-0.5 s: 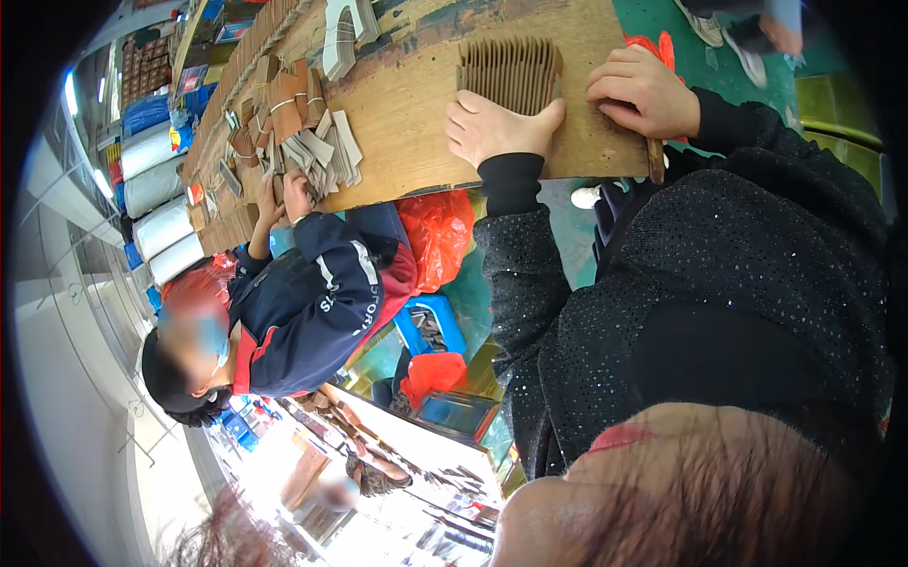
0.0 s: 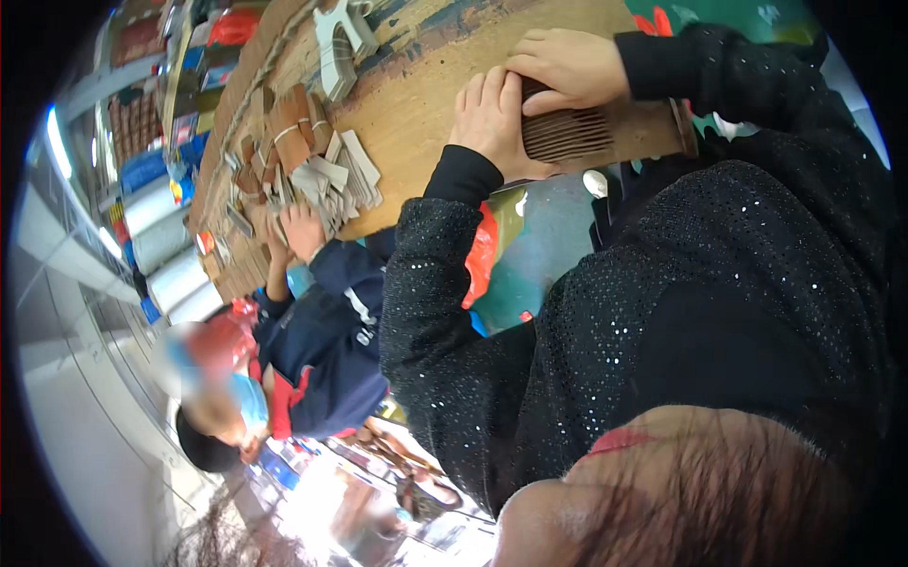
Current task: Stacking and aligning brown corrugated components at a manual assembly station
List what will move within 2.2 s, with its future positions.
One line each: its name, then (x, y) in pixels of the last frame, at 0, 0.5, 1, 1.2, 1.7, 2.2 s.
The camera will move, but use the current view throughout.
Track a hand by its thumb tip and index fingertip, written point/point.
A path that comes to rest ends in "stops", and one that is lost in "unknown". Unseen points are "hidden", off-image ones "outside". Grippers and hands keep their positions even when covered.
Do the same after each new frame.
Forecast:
stack of brown corrugated cardboard pieces: (562, 119) (590, 146) (600, 133) (584, 129) (599, 123) (617, 131)
left hand: (552, 156)/(514, 66) (555, 157)/(621, 101) (548, 120)/(638, 108) (517, 118)/(610, 111) (523, 101)/(626, 106) (546, 111)/(651, 109)
right hand: (530, 104)/(520, 70) (600, 153)/(628, 106) (615, 179)/(652, 123) (605, 187)/(636, 132) (632, 194)/(641, 156) (650, 193)/(665, 155)

